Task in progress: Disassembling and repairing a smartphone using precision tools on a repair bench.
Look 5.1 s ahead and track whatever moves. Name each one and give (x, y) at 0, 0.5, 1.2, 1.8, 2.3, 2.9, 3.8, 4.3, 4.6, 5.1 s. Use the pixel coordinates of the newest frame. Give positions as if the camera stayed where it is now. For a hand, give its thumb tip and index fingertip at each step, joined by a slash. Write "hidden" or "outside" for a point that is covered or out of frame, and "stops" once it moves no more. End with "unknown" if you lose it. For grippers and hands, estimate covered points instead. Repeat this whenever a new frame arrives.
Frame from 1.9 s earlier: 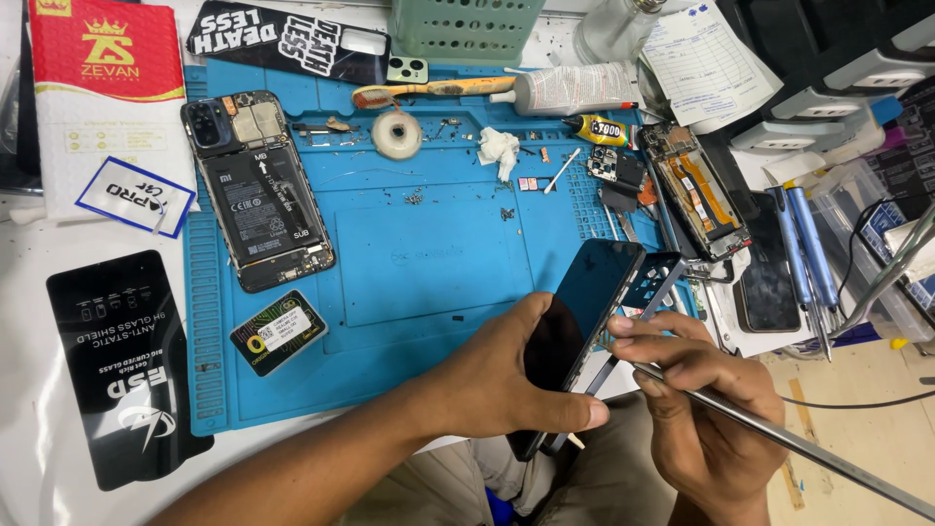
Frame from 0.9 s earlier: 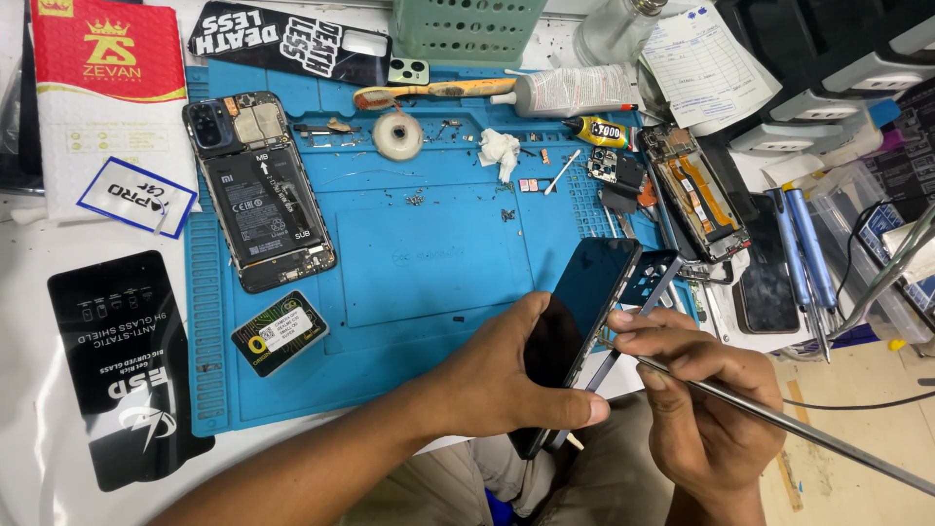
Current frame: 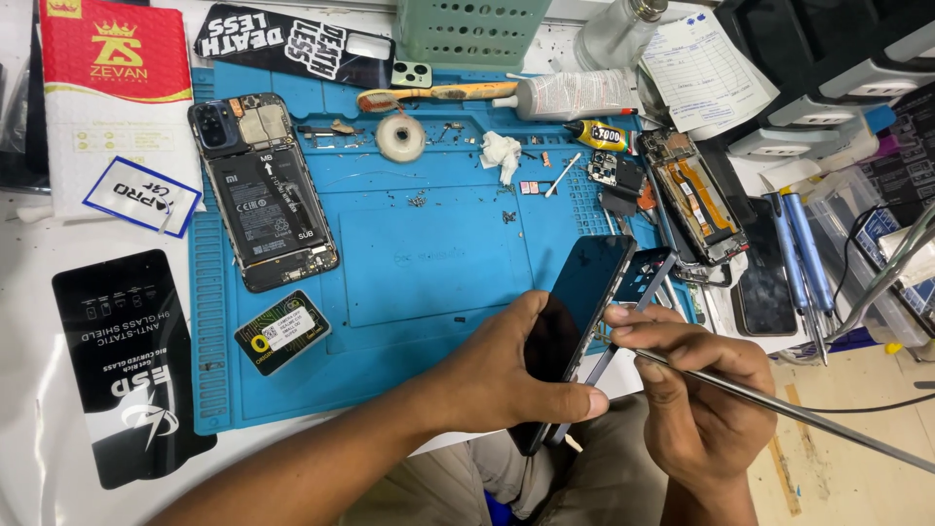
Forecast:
long metal tweezers: (777, 408) (777, 409) (788, 399) (785, 405) (786, 407) (792, 411) (780, 399) (783, 400) (782, 393) (777, 384)

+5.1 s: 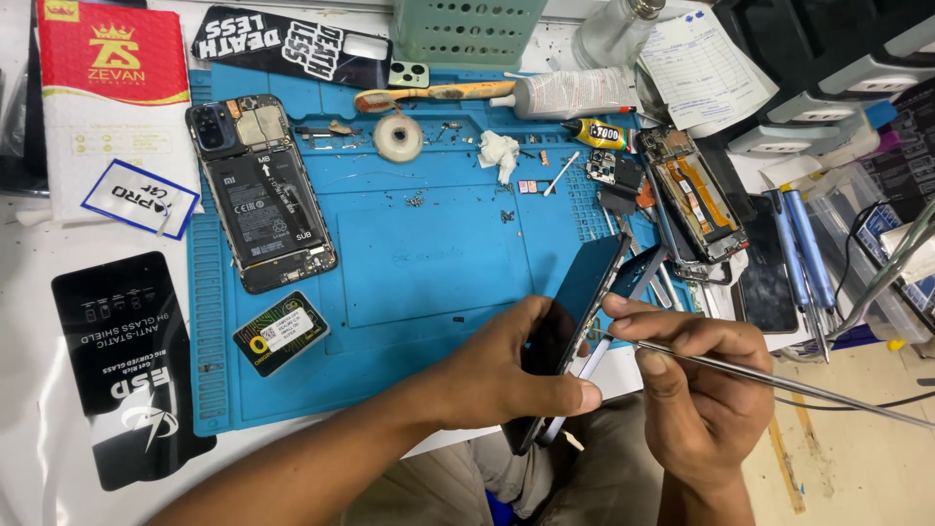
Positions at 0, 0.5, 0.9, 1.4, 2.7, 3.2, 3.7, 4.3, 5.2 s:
long metal tweezers: (774, 381) (767, 382) (767, 387) (770, 395) (780, 400) (768, 395) (768, 399) (784, 403) (776, 411)
left hand: (592, 393)/(571, 345) (591, 392)/(579, 347) (593, 395)/(578, 349) (595, 398)/(568, 349) (598, 400)/(571, 347) (594, 395)/(578, 349) (596, 398)/(569, 348) (599, 408)/(577, 351) (600, 413)/(581, 348)
right hand: (654, 355)/(681, 350) (646, 354)/(675, 348) (646, 356)/(676, 354) (644, 358)/(669, 362) (647, 361)/(674, 362) (644, 358)/(676, 359) (642, 360)/(673, 361) (666, 366)/(698, 364) (656, 367)/(689, 371)

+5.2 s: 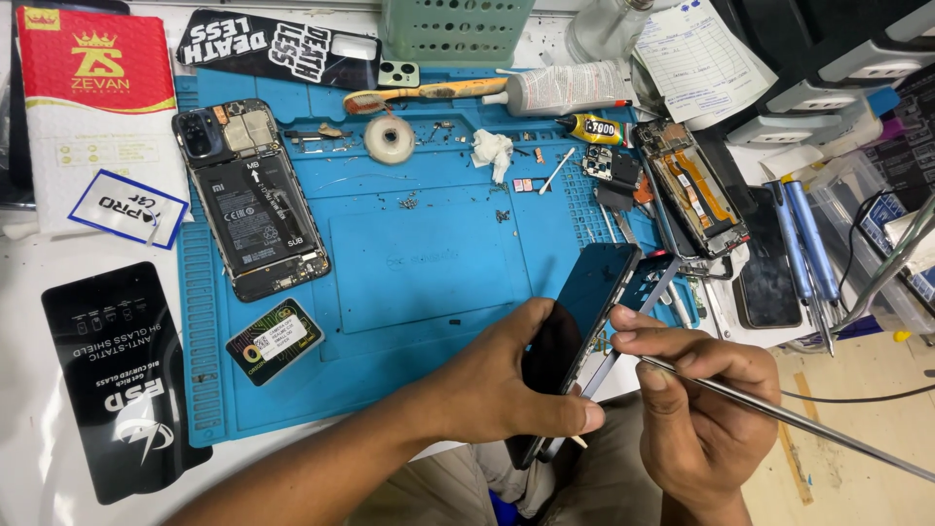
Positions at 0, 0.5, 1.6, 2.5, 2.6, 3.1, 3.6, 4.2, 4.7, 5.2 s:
black smartphone with loosened frame: (580, 346) (578, 347) (589, 361) (585, 368) (586, 369) (584, 369) (582, 359) (580, 349) stops
long metal tweezers: (779, 412) (777, 409) (778, 421) (753, 418) (752, 419) (753, 421) (770, 414) (779, 413) (777, 412) (776, 405)
left hand: (598, 416)/(579, 350) (597, 413)/(576, 354) (580, 414)/(608, 369) (579, 430)/(598, 387) (578, 429)/(598, 382) (582, 432)/(587, 382) (586, 423)/(579, 363) (588, 416)/(585, 339) (586, 418)/(582, 341) (590, 411)/(580, 339)
right hand: (655, 368)/(688, 372) (654, 365)/(687, 369) (683, 387)/(728, 384) (668, 380)/(709, 382) (665, 382)/(710, 384) (660, 383)/(701, 385) (657, 371)/(692, 373) (653, 374)/(686, 376) (649, 374)/(682, 375) (645, 368)/(678, 365)

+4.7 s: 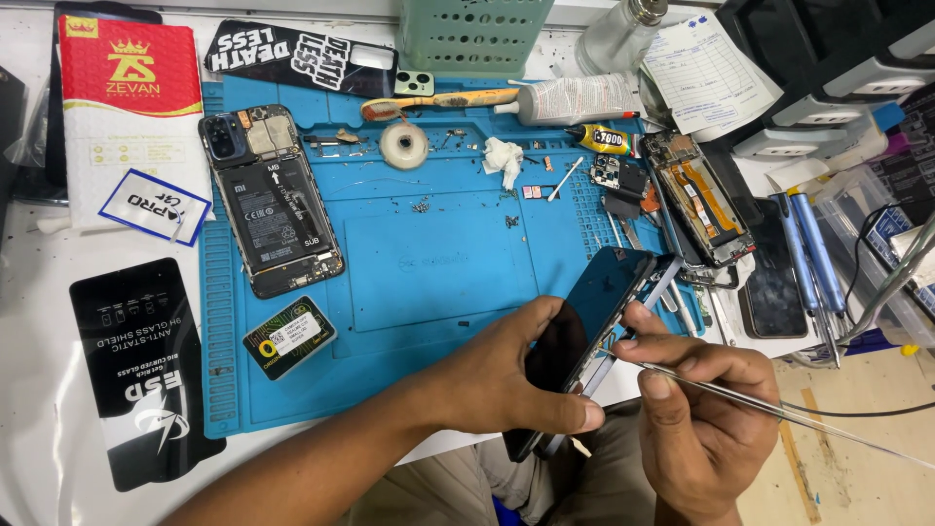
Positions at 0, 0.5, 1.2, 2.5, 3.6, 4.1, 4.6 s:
black smartphone with loosened frame: (587, 348) (587, 345) (595, 357) (605, 370) stops
long metal tweezers: (782, 412) (780, 405) (793, 413) (802, 440) (765, 474) stops
left hand: (594, 414)/(590, 341) (598, 407)/(588, 340) (596, 431)/(596, 354) (591, 447)/(596, 377) (600, 442)/(599, 356) stops
right hand: (656, 374)/(688, 376) (652, 367)/(684, 365) (696, 392)/(725, 387) (727, 433)/(758, 415) (670, 413)/(706, 423) (673, 420)/(706, 427) (679, 422)/(710, 432)

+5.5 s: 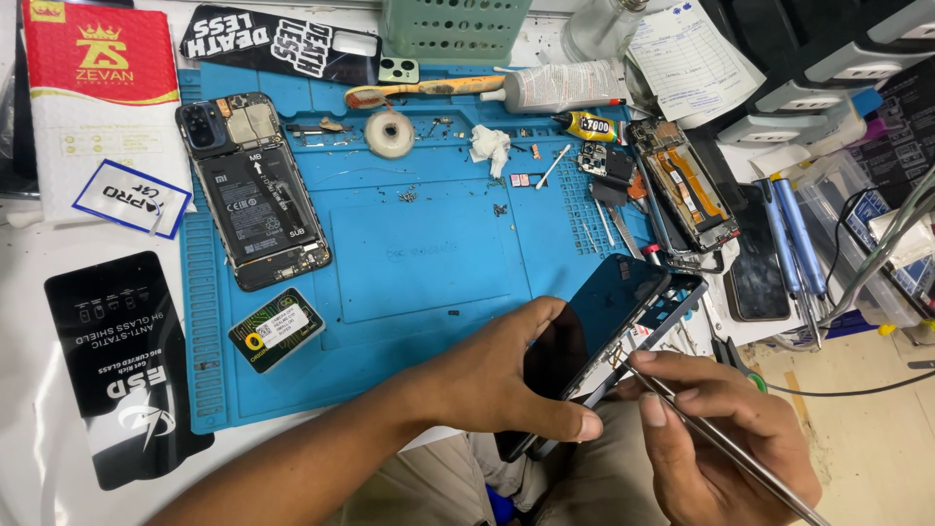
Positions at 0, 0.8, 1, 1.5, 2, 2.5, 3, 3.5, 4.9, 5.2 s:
black smartphone with loosened frame: (596, 351) (596, 343) (567, 296) (548, 276) (555, 289) (558, 294) (553, 285) (540, 280) (554, 288) (553, 293)
long metal tweezers: (730, 449) (824, 423) (807, 348) (613, 304) (607, 293) stops
blue rotary pen tool: (802, 238) (802, 238) (802, 238) (802, 238) (802, 238) (802, 238) (802, 238) hidden (763, 347) (783, 364)
left hand: (590, 423)/(586, 344) (602, 414)/(579, 341) (593, 362)/(564, 284) (586, 332)/(547, 270) (585, 339)/(555, 283) (585, 344)/(555, 286) (585, 338)/(546, 283) (572, 336)/(541, 281) (595, 352)/(555, 271) (592, 352)/(545, 266)
right hand: (656, 400)/(685, 405) (761, 397)/(822, 385) (742, 364)/(759, 334) (612, 341)/(634, 364) (661, 326)/(672, 353) (828, 284)/(815, 275) (767, 251)/(768, 247) unknown

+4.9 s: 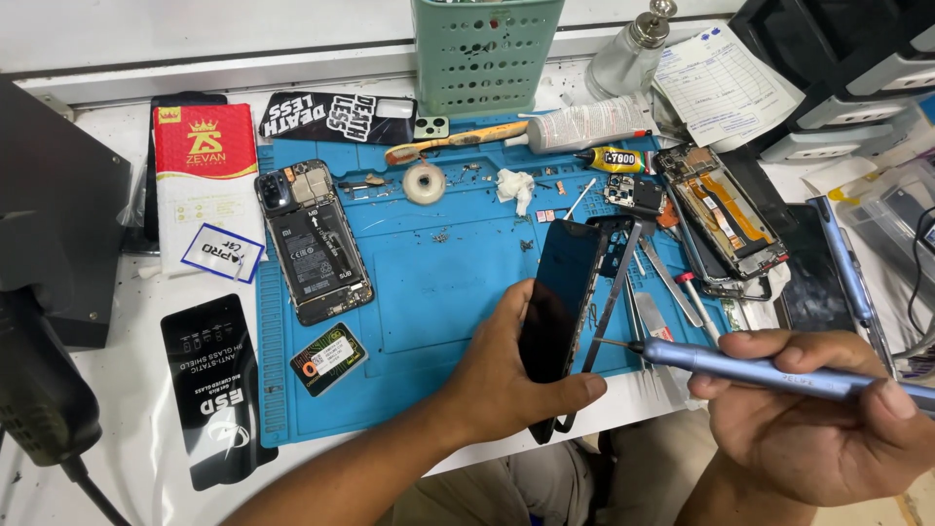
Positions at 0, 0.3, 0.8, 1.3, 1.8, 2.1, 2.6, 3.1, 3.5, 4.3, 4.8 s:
blue rotary pen tool: (796, 378) (817, 396) (791, 410) (809, 392) (814, 394) (798, 364) (781, 368) (778, 368) (779, 372) (785, 382) (789, 384)
left hand: (602, 380)/(572, 302) (600, 380)/(566, 297) (600, 373)/(567, 318) (609, 373)/(582, 313) (610, 375)/(583, 317) (604, 373)/(573, 312) (597, 371)/(569, 314) (598, 373)/(567, 323) stops
right hand: (887, 393)/(784, 366) (792, 393)/(810, 362) (701, 382)/(712, 368) (700, 370)/(717, 364) (704, 374)/(764, 365) (711, 366)/(759, 345) (698, 360)/(748, 345) (694, 359)/(744, 347) (695, 362)/(750, 351) (698, 367)/(756, 356) (698, 368)/(756, 359)

